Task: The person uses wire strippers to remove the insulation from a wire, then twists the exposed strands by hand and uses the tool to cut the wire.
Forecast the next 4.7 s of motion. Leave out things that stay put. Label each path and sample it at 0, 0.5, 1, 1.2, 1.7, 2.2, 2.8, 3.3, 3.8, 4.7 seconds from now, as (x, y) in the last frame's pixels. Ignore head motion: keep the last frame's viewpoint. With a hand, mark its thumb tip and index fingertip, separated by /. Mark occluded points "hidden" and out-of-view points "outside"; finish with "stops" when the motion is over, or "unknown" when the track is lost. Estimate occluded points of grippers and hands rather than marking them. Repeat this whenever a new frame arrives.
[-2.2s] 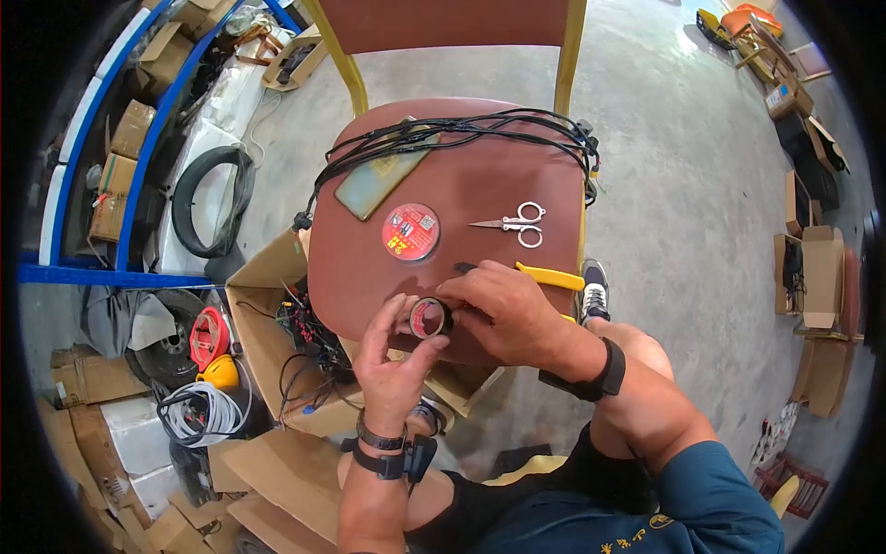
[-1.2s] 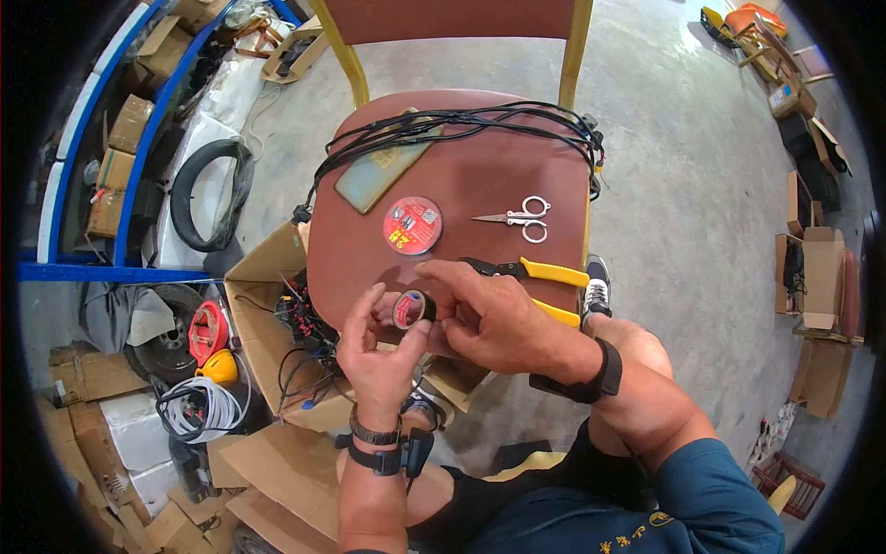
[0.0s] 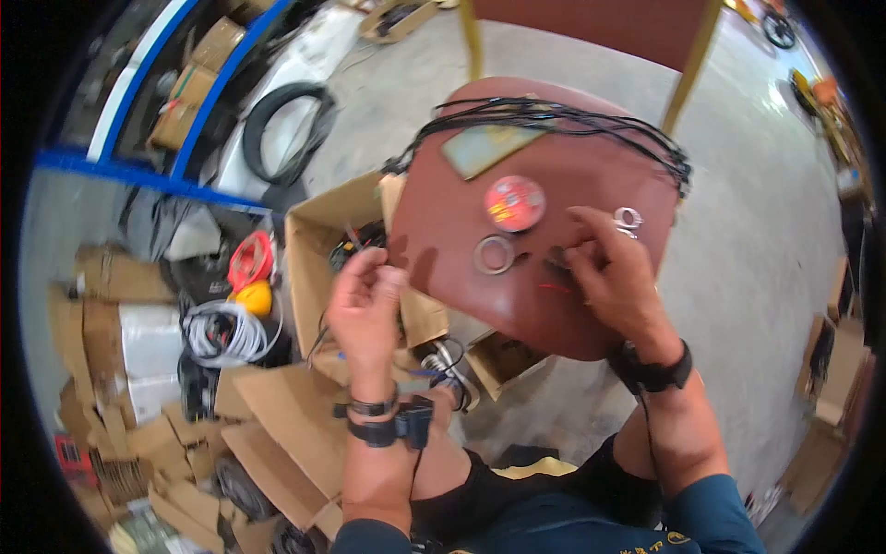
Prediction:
black cable with connectors: hidden (354, 331) (315, 330) (280, 317) (195, 308) (199, 325) (220, 347) (207, 331) (188, 342) outside
black wire harness with blue ends: hidden (391, 357) (350, 349) (317, 346) (257, 376) (265, 385) (245, 397) (258, 369) (294, 332) (377, 335)
left hand: (400, 271)/(379, 251) (355, 342)/(341, 329) (303, 329)/(303, 330) (246, 325)/(248, 329) (153, 352)/(157, 356) (157, 374)/(161, 373) (180, 413)/(174, 405) (185, 381)/(182, 375) (229, 337)/(228, 328) outside/(452, 549)
right hand: (579, 255)/(573, 217) (575, 241)/(566, 216) (588, 239)/(580, 220) (600, 241)/(592, 222) (604, 255)/(600, 236) (577, 301)/(572, 276) (323, 345)/(302, 320) (301, 333)/(303, 331) (276, 426)/(244, 387) outside

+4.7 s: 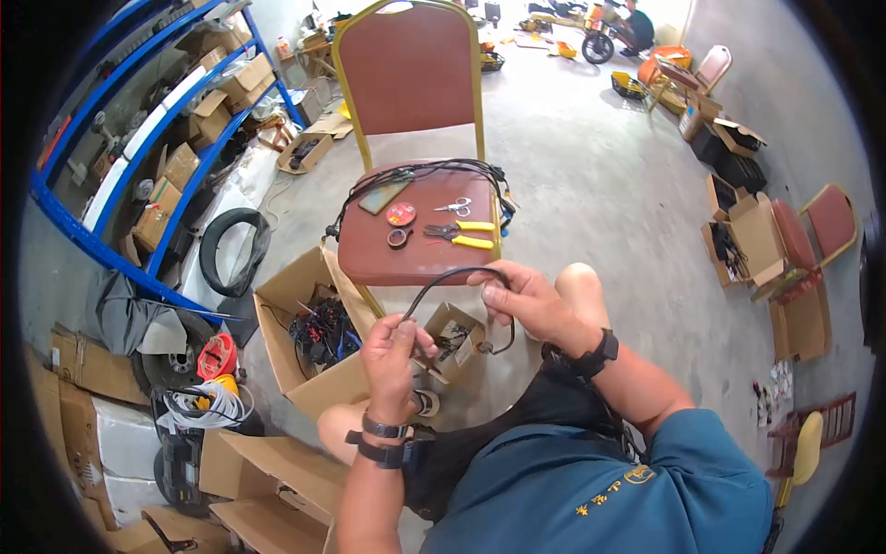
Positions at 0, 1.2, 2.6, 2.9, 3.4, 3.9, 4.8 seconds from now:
black cable with connectors: (457, 271) (507, 294) (457, 296) (452, 294) (500, 357) (467, 352) (465, 365)
left hand: (408, 324)/(412, 318) (458, 330)/(458, 325) (450, 353)/(466, 353) (449, 369)/(456, 371) (430, 422)/(428, 415) (386, 435)/(382, 435) (463, 388)/(452, 352)
right hand: (485, 287)/(472, 286) (550, 245)/(547, 244) (455, 283)/(451, 300) (476, 281)/(464, 290) (503, 293)/(495, 282) (510, 288)/(507, 286) (485, 334)/(458, 334)

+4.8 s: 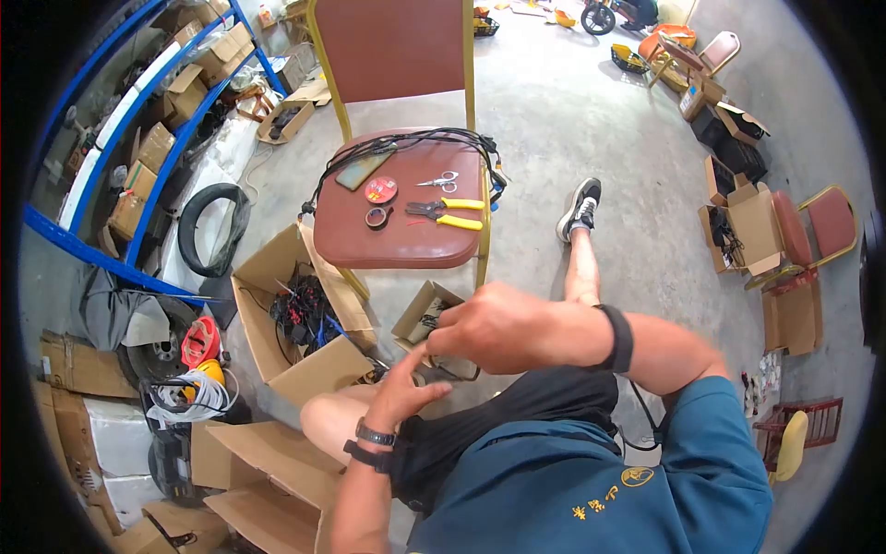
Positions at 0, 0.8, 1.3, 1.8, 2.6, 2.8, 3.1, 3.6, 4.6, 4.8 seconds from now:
yellow-handled wire strippers: (442, 211) (442, 211) (441, 212) (464, 297) (448, 347) (441, 354) (434, 361) (435, 358) (440, 363) (441, 363)
black cable with connectors: (450, 371) (411, 334) (404, 331) (393, 330) (386, 344) (385, 345) (383, 353) (393, 361) (398, 367) (399, 368)
left hand: (448, 390)/(436, 348) (428, 346)/(401, 320) (425, 343)/(389, 317) (416, 347)/(379, 316) (403, 367)/(383, 329) (395, 369)/(383, 332) (395, 378)/(384, 336) (401, 388)/(395, 344) (407, 396)/(408, 348) (406, 396)/(407, 349)
right hand: (472, 345)/(441, 346) (411, 308)/(406, 306) (456, 220)/(445, 204) (479, 311)/(466, 304) (476, 364)/(460, 353) (471, 382)/(451, 364) (466, 386)/(447, 368) (469, 379)/(446, 362) (477, 375)/(461, 364) (477, 374)/(461, 365)

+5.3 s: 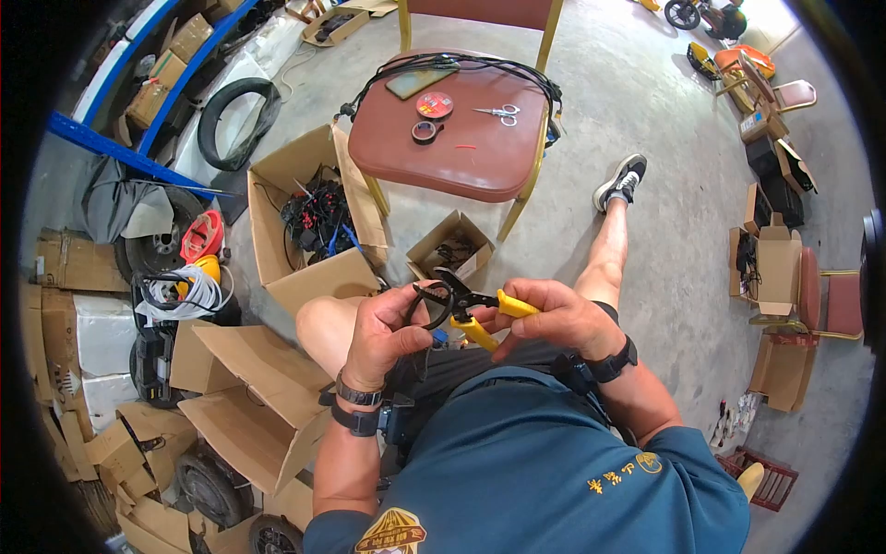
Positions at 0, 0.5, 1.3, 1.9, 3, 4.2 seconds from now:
yellow-handled wire strippers: (473, 306) (474, 306) (483, 317) (477, 312) (485, 314) (492, 325)
black cable with connectors: (428, 302) (429, 303) (436, 312) (428, 305) (440, 306) (440, 321)
left hand: (431, 338)/(438, 282) (432, 339)/(439, 284) (435, 341)/(440, 288) (428, 326)/(433, 289) (441, 336)/(444, 287) (443, 352)/(442, 298)
right hand: (514, 328)/(497, 314) (514, 328)/(495, 315) (518, 359)/(478, 333) (481, 350)/(470, 338) (510, 333)/(479, 332) (508, 347)/(502, 340)

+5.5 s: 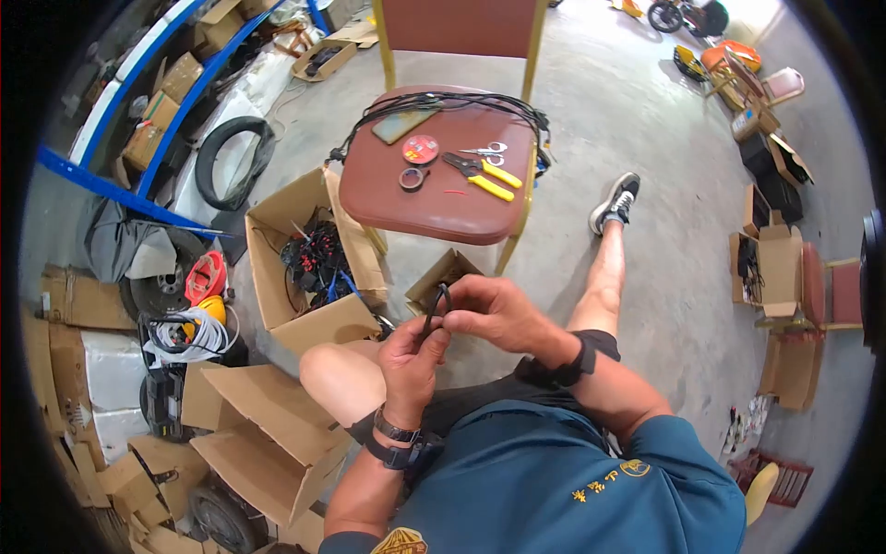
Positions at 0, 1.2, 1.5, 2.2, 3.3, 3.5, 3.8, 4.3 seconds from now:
black cable with connectors: (436, 305) (474, 411) (480, 367) (484, 336) (499, 362) (504, 365) (494, 374) (488, 348)
left hand: (441, 332)/(438, 319) (474, 396)/(476, 380) (488, 383)/(486, 383) (485, 368)/(489, 370) (484, 382)/(488, 372) (489, 383)/(491, 371) (483, 365)/(489, 377) (481, 366)/(488, 362)
right hand: (447, 317)/(442, 308) (506, 382)/(491, 380) (510, 324)/(496, 318) (486, 325)/(469, 323) (484, 354)/(479, 364) (488, 359)/(486, 369) (488, 358)/(486, 357) (487, 351)/(492, 349)

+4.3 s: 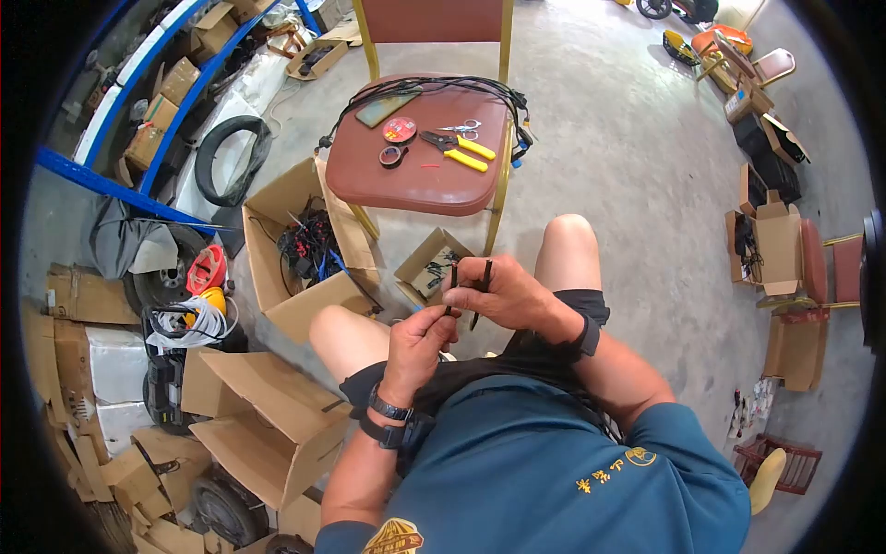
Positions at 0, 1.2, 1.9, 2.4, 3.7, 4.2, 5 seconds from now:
black cable with connectors: (454, 298) (468, 275) (471, 261) (479, 263) (462, 267) (456, 287) (216, 150)
left hand: (449, 318)/(458, 315) (465, 330)/(461, 330) (447, 314)/(445, 302) (456, 331)/(459, 315) (427, 299)/(431, 302) (461, 307)/(468, 298) (240, 168)/(252, 168)
right hand: (449, 296)/(456, 296) (461, 240)/(465, 248) (498, 212)/(503, 236) (501, 203)/(506, 221) (516, 227)/(519, 233) (464, 277)/(471, 281) (512, 287)/(508, 303)

